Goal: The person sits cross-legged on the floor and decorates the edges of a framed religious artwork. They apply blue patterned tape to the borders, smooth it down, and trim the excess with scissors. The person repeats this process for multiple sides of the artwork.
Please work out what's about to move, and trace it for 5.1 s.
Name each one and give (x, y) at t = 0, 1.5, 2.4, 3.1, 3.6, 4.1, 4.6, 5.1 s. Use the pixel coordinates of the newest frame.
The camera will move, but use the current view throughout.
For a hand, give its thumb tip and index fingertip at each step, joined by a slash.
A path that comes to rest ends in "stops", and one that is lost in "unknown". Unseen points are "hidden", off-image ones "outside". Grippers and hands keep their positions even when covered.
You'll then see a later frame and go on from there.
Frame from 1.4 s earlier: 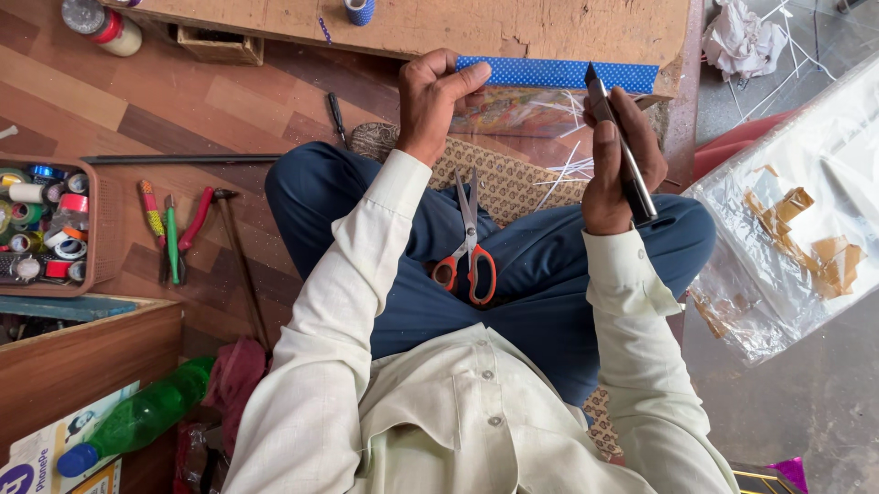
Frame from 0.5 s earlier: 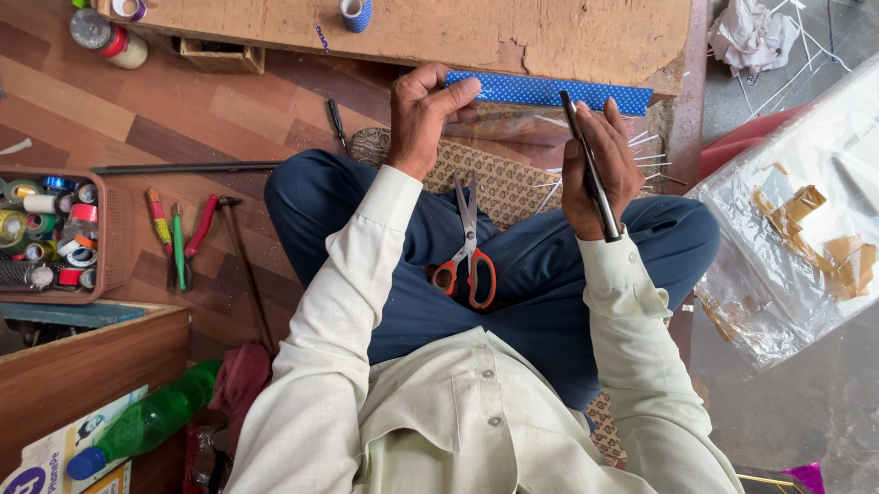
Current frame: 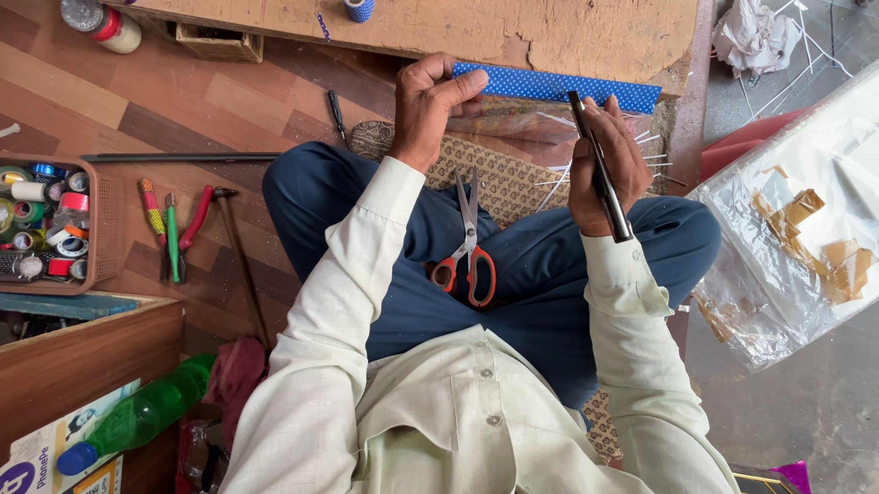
framed religious artwork: (549, 113) (542, 115) (535, 115) (535, 117) (540, 109) (543, 101) (536, 104) (525, 91)
black utility knife: (600, 167) (603, 133) (560, 159) (557, 144) (528, 208) (520, 209) stops
left hand: (479, 74)/(475, 88) (482, 69)/(476, 83) (478, 66)/(468, 85) (476, 71)/(471, 87) (472, 68)/(473, 78) (480, 64)/(479, 73) (490, 54)/(483, 69) (489, 40)/(482, 50)
right hand: (586, 132)/(591, 109) (583, 101)/(589, 78) (562, 130)/(566, 102) (559, 112)/(567, 89) (545, 203)/(541, 198) (539, 135)/(551, 100) (534, 66)/(540, 66) (537, 44)/(561, 0)

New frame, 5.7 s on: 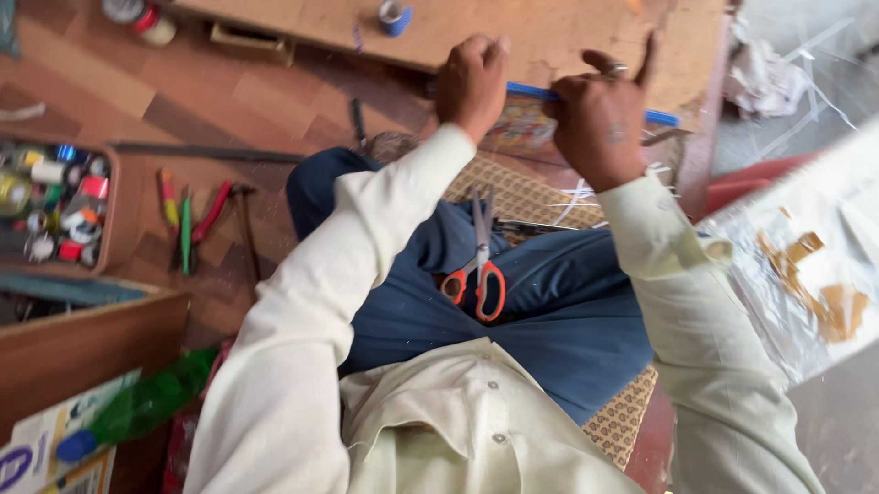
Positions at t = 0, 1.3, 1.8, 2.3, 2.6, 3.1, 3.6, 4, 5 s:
framed religious artwork: (547, 123) (595, 140) (586, 135) (584, 136) (583, 130) (567, 131) (581, 129) (585, 119) (578, 127)
left hand: (501, 49)/(511, 50) (621, 139)/(597, 123) (621, 97)/(601, 76) (613, 69)/(597, 54) (573, 104)/(569, 98) (521, 89)/(515, 90) (581, 98)/(581, 76) (571, 94)/(588, 68) (570, 117)/(575, 100)
right hand: (553, 98)/(553, 105) (664, 127)/(669, 136) (671, 110)/(666, 112) (619, 118)/(622, 106) (611, 115)/(606, 99) (656, 120)/(657, 115) (614, 128)/(638, 120) (519, 155)/(541, 147) (515, 166)/(536, 169)

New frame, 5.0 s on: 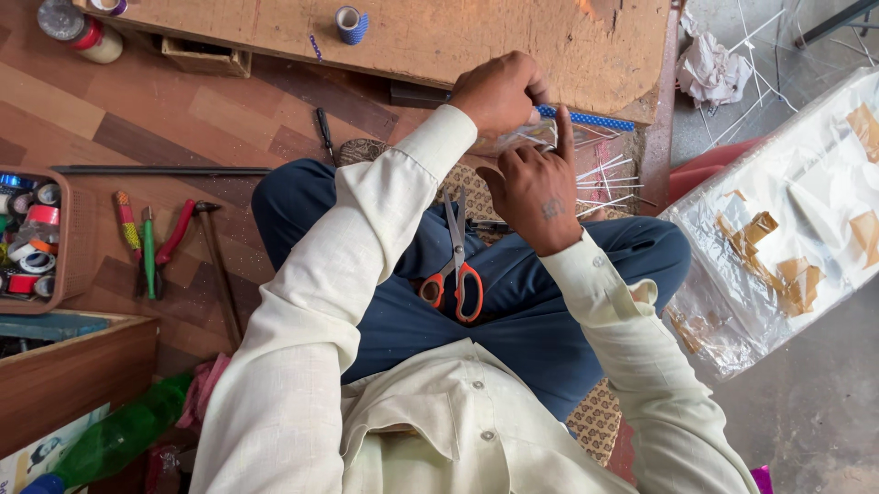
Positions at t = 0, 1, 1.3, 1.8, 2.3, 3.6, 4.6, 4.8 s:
small scrap of blue tape: hidden (547, 97) (549, 103) hidden hidden (564, 36) (574, 50) (575, 57)
left hand: (536, 119)/(539, 103) (533, 110)/(543, 91) (525, 108)/(542, 101) (539, 95)/(539, 88) (551, 99)/(537, 96) (532, 105)/(555, 32) (535, 113)/(568, 46) (538, 110)/(570, 53)
right hand: (485, 170)/(506, 172) (476, 177)/(496, 163) (466, 188)/(484, 158) (541, 126)/(557, 112) (545, 119)/(566, 101) (548, 126)/(554, 110) (650, 133)/(650, 128) (609, 156)/(601, 154)

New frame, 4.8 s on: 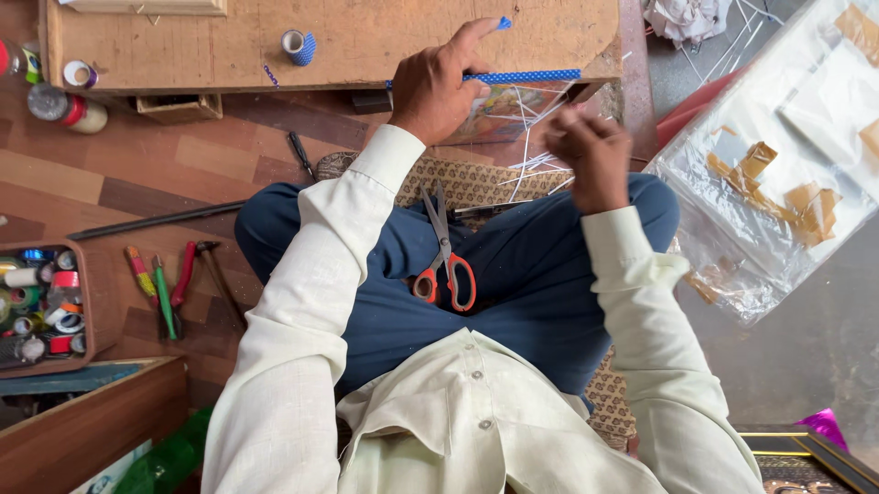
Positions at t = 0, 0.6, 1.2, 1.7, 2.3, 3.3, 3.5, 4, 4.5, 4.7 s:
framed religious artwork: (494, 107) (479, 130) (507, 127) (473, 144) (355, 112) (345, 104) (349, 104) (350, 102) (356, 97) (363, 95)
orange-handled scissors: (445, 250) (445, 250) (445, 250) (445, 250) (438, 245) (477, 266) (473, 258) (473, 251) (469, 250) (473, 239)
small scrap of blue tape: (504, 23) (489, 56) (359, 205) hidden hidden hidden hidden hidden hidden hidden
left hand: (483, 85)/(496, 21) (474, 116)/(480, 55) (352, 188)/(341, 194) (455, 241)/(470, 228) (408, 203)/(417, 209) (423, 200)/(436, 215) (424, 204)/(436, 193) (428, 200)/(443, 195) (431, 207)/(444, 196) (433, 212)/(444, 214)
right hand: (568, 116)/(563, 115) (557, 154)/(482, 162) (546, 196)/(532, 160) (532, 201)/(518, 161) (425, 292)/(443, 249) (492, 337)/(451, 267) (490, 333)/(454, 264) (473, 328)/(454, 257) (456, 318)/(454, 262) (463, 308)/(456, 254)

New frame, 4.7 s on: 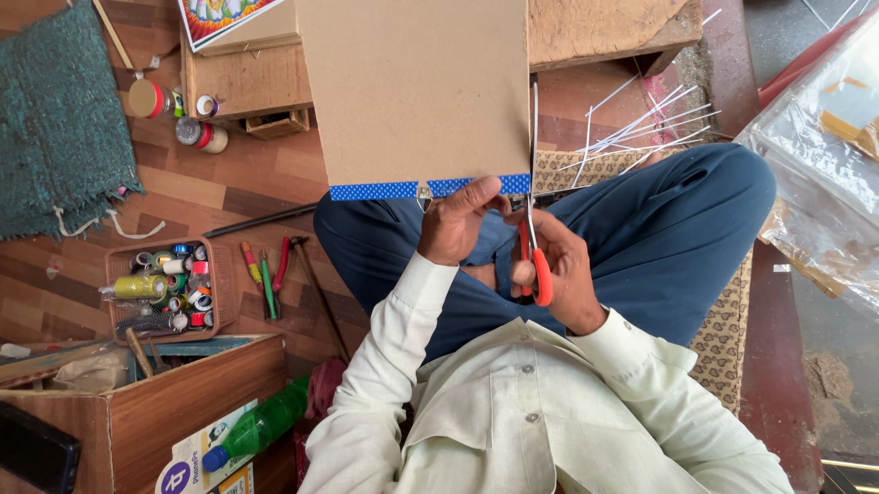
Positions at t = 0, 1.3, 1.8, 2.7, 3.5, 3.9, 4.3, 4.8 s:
framed religious artwork: (419, 80) (436, 83) (433, 70) (525, 30) (487, 21) stops
orange-handled scissors: (530, 211) (527, 214) (526, 231) stops
left hand: (484, 182)/(497, 185) (491, 197)/(495, 202) (453, 182)/(464, 190) (460, 139)/(465, 122) (471, 120)/(473, 124) (469, 121)/(490, 124) (464, 115)/(454, 110) (437, 89)/(443, 92)
right hand: (511, 270)/(507, 222) (498, 253)/(508, 216) (519, 265)/(520, 255) (592, 51)/(595, 49) (482, 145)/(484, 125) (501, 138)/(503, 132) (547, 101)/(540, 128) (515, 121)/(517, 121)

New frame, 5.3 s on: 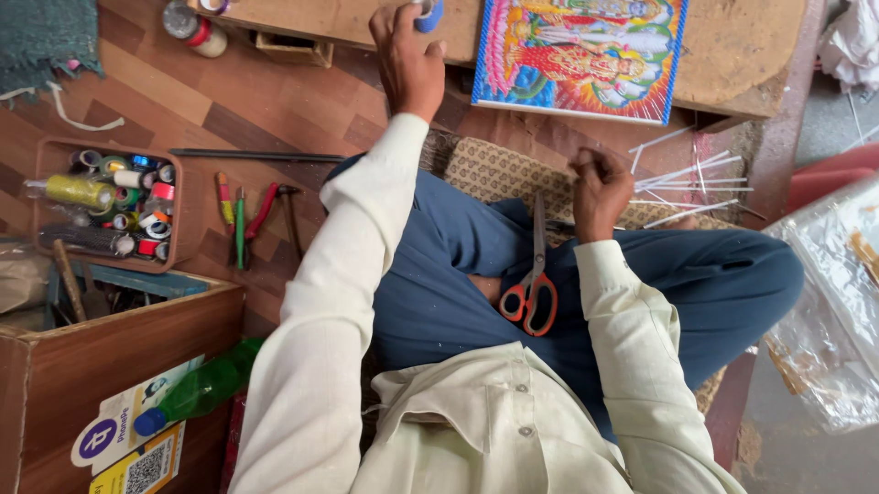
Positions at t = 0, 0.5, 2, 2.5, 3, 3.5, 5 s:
blue polka-dot tape roll: (429, 14) (473, 39) (548, 159) (433, 109) (441, 109) (444, 107) (452, 104)
left hand: (442, 42)/(416, 7) (476, 44)/(465, 30) (554, 170)/(530, 164) (478, 110)/(446, 108) (474, 95)/(466, 85) stops
right hand: (586, 156)/(582, 145) (600, 143)/(595, 154) (573, 148)/(573, 151) (661, 117)/(656, 124) (669, 112)/(661, 121) stops

